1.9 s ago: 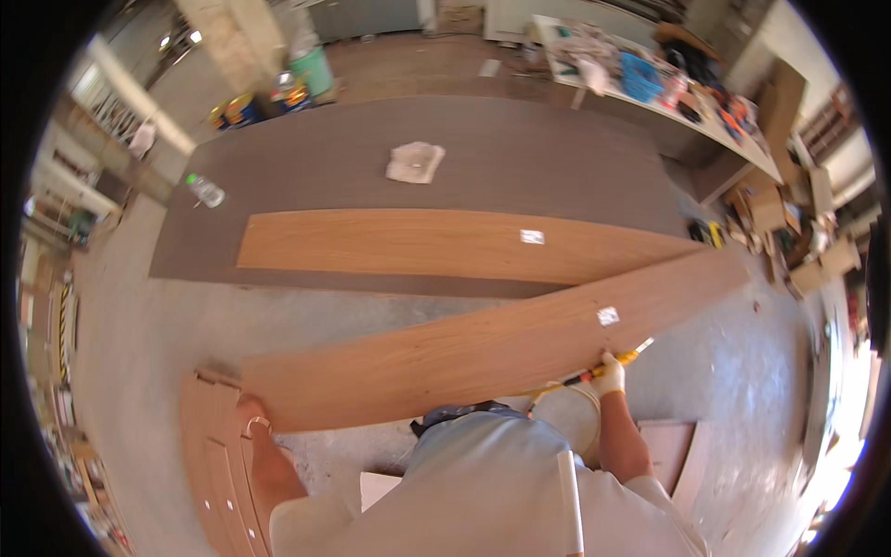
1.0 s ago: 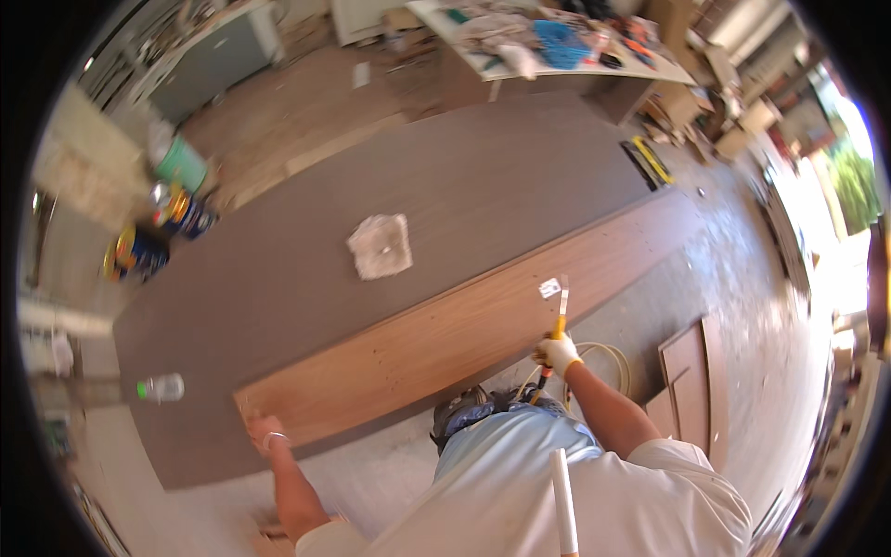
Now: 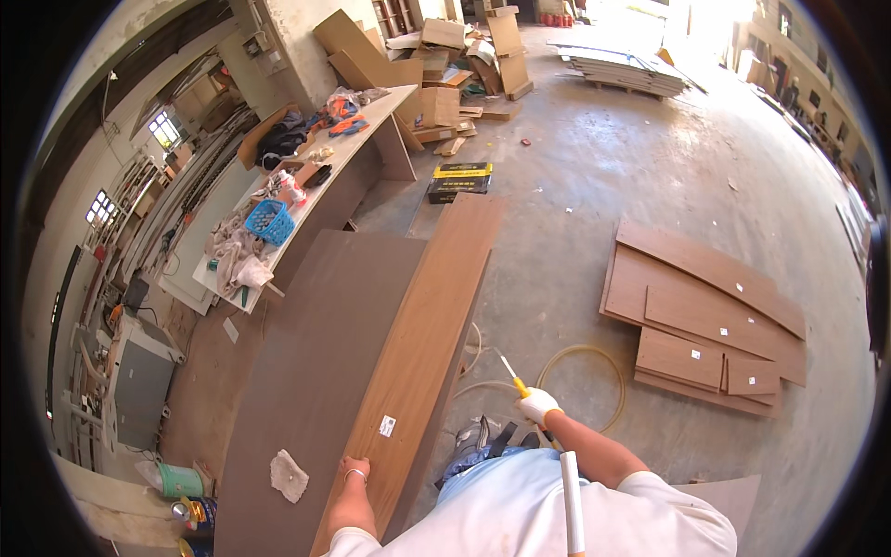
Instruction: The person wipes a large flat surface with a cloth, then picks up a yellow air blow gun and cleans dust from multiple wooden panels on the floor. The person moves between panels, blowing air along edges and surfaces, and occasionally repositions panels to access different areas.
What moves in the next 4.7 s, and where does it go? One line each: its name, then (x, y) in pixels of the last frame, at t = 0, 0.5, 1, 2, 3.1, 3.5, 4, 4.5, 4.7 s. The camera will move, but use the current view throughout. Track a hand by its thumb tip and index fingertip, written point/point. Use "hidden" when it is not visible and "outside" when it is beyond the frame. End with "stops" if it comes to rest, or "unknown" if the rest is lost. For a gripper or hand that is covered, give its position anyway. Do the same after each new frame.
yellow air blow gun with hose: (521, 387) (497, 325) (516, 239) (494, 234) (651, 442) (631, 381) (647, 303) (603, 302) (604, 294)
long brown wooden panel: (404, 390) (408, 375) (432, 352) (437, 304) (448, 230) stops
long brown wooden panel: (717, 270) (717, 270) (717, 270) (717, 270) (717, 270) (717, 270) (717, 270) (660, 266) (673, 265)
left hand: (369, 458)/(345, 455) (405, 447)/(359, 451) (392, 444)/(378, 444) (466, 288)/(462, 284) (573, 289)/(571, 290) (589, 280)/(586, 283) (591, 249)/(588, 251) (612, 249)/(604, 249) (614, 251)/(608, 252)
right hand: (518, 403)/(519, 402) (500, 338)/(506, 344) (521, 250)/(523, 257) (500, 243)/(503, 250) (636, 438)/(633, 441) (620, 379)/(615, 382) (639, 297)/(637, 301) (601, 297)/(601, 304) (603, 290)/(602, 296)

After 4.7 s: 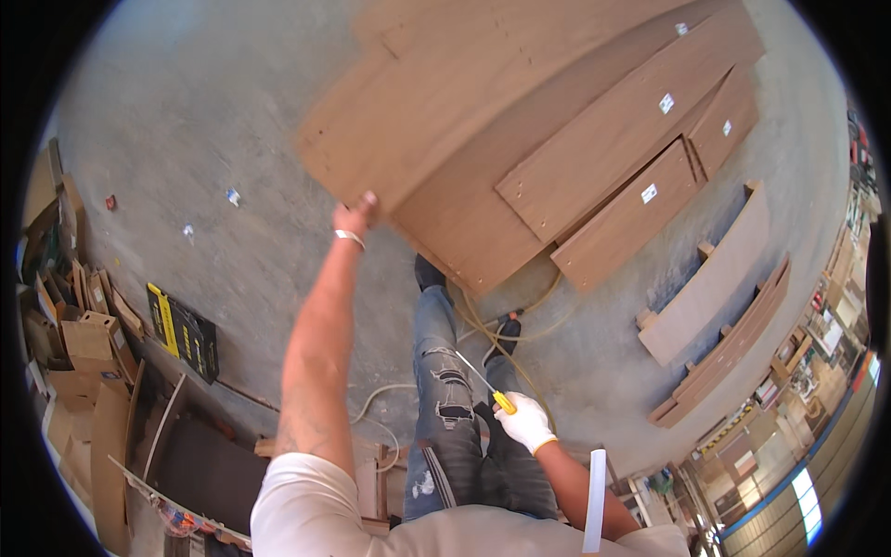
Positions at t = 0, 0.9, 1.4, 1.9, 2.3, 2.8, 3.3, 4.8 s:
yellow air blow gun with hose: (504, 402) (615, 368) (670, 372) (581, 481) (600, 467) (686, 374) (677, 354) (669, 390)
long brown wooden panel: (487, 56) (696, 332) (680, 381) (619, 431) (614, 427) (648, 418) (649, 403) (659, 391)
left hand: (377, 193)/(366, 189) (477, 440)/(463, 430) (512, 452)/(499, 445) (517, 470)/(515, 466) (525, 475)/(526, 470) (523, 490)/(525, 482) (521, 498)/(529, 497) (517, 477)/(525, 478)
right hand: (500, 409)/(504, 406) (618, 385)/(614, 379) (655, 392)/(650, 386) (598, 479)/(598, 468) (611, 468)/(614, 456) (687, 384)/(686, 378) (679, 369)/(677, 359) (673, 398)/(672, 390)

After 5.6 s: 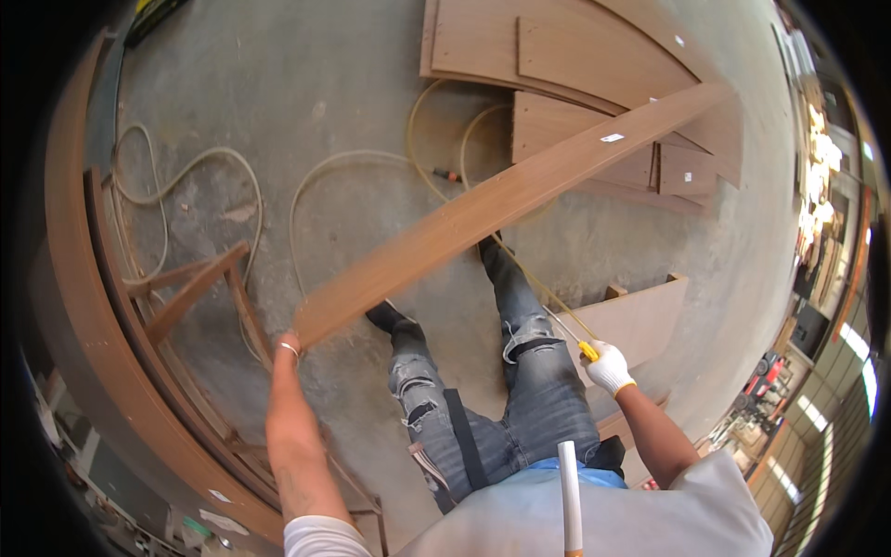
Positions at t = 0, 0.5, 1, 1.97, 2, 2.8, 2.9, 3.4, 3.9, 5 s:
yellow air blow gun with hose: (589, 351) (574, 347) (544, 355) (631, 269) (634, 263) (634, 265) (634, 262) (630, 240) (645, 257) (655, 297)
long brown wooden panel: (501, 199) (494, 203) (511, 193) (530, 193) (527, 196) (547, 220) (545, 217) (560, 231) (587, 238) (573, 260)
left hand: (292, 325)/(297, 334) (290, 312)/(294, 325) (288, 318)/(288, 323) (301, 323)/(308, 332) (300, 327)/(308, 334) (320, 405)/(329, 410) (317, 417)/(322, 416) (300, 456)/(317, 461) (271, 489)/(292, 487) (533, 257)/(491, 280)
right hand: (584, 360)/(588, 359) (571, 351)/(576, 349) (542, 361)/(547, 359) (630, 279)/(628, 289) (630, 273)/(628, 284) (620, 272)/(615, 276) (620, 266)/(615, 268) (614, 234)/(612, 231) (627, 253)/(627, 251) (648, 303)/(651, 310)

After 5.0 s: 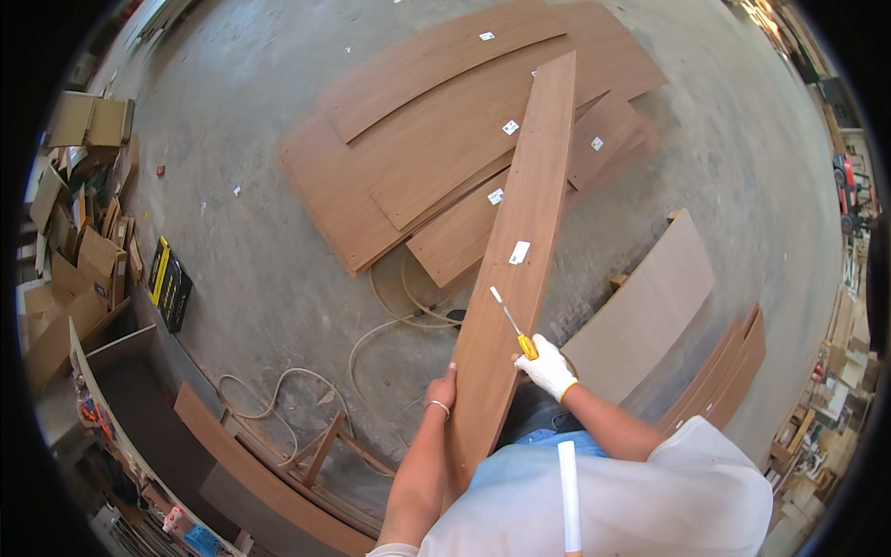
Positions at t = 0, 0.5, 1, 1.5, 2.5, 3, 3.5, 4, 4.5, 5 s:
yellow air blow gun with hose: (528, 347) (573, 254) (578, 191) (545, 250) (510, 288) (488, 307) (419, 417) (349, 518) (341, 492) (350, 514)
long brown wooden panel: (494, 334) (463, 375) (468, 394) (459, 400) (452, 429) (442, 451) (431, 522) (414, 553) (432, 525) (421, 537)
left hand: (453, 363)/(450, 382) (412, 417)/(412, 433) (414, 436)/(413, 452) (413, 435)/(412, 450) (398, 486)/(405, 495) (405, 513)/(415, 518) outside outside outside outside
right hand: (518, 358)/(534, 355) (569, 273)/(570, 276) (576, 210)/(578, 216) (530, 259)/(529, 264) (496, 304)/(500, 301) (476, 325)/(478, 323) (425, 433)/(419, 429) (363, 524)/(360, 521) (353, 497)/(348, 495) (367, 517)/(365, 517)

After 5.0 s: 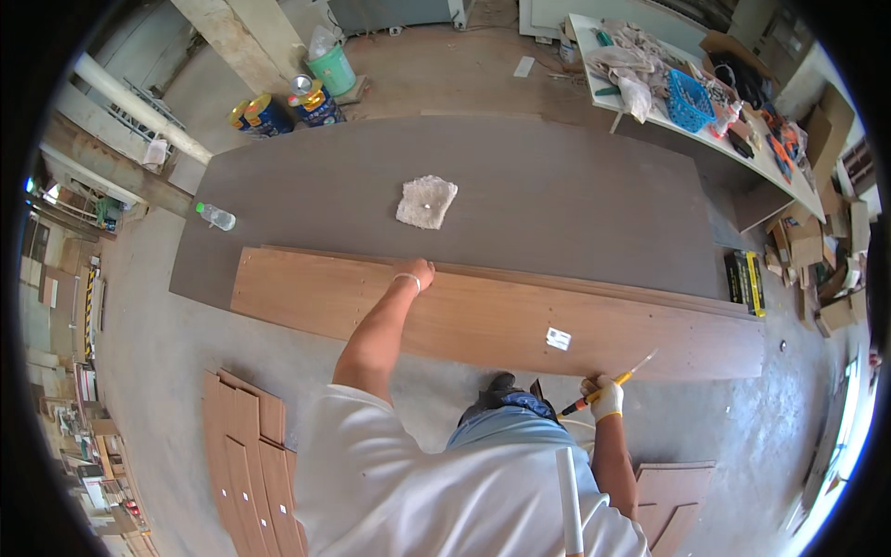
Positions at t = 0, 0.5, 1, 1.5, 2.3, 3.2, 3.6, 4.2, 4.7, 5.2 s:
yellow air blow gun with hose: (621, 379) (641, 457) (596, 429) (616, 503) (531, 534) (575, 519) (572, 513) (633, 482) (616, 473) (619, 468)
long brown wooden panel: (487, 320) (514, 323) (577, 312) (728, 322) stops
medium-length brown wooden panel: (610, 550) (610, 550) (610, 550) (610, 550) (610, 550) (610, 550) (610, 550) (622, 525) (636, 513) (632, 502)
left hand: (433, 266)/(427, 275) (535, 296)/(530, 273) (550, 311)/(559, 294) (542, 359)/(545, 345) (636, 441)/(632, 439) (649, 433)/(647, 428) (657, 452)/(657, 449) (638, 487)/(650, 492) (659, 435)/(673, 436) (663, 415)/(651, 410)
right hand: (599, 377)/(601, 375) (623, 441)/(631, 440) (591, 438)/(589, 439) (603, 505)/(598, 502) (536, 527)/(527, 523) (571, 520)/(564, 517) (578, 511)/(572, 508) (638, 482)/(631, 479) (621, 474)/(612, 472) (625, 468)/(616, 467)

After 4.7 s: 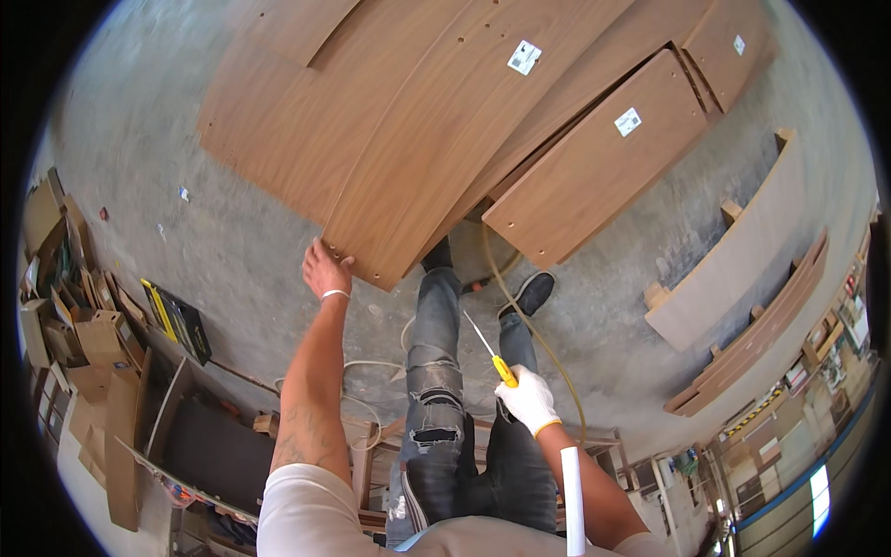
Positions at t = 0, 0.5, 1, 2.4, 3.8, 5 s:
yellow air blow gun with hose: (504, 372) (494, 375) (489, 368) (495, 365) (647, 191) (683, 96)
medium-length brown wooden panel: (480, 104) (467, 120) (428, 71) (476, 79) (498, 111) (450, 191)
left hand: (352, 258)/(316, 237) (342, 294)/(360, 291) (327, 301)/(337, 319) (366, 340)/(383, 354) (372, 307)/(387, 306) (339, 410)/(351, 409)
right hand: (500, 387)/(510, 375) (487, 393)/(498, 381) (485, 386)/(499, 375) (502, 374)/(511, 367) (630, 199)/(631, 219) (669, 116)/(675, 130)

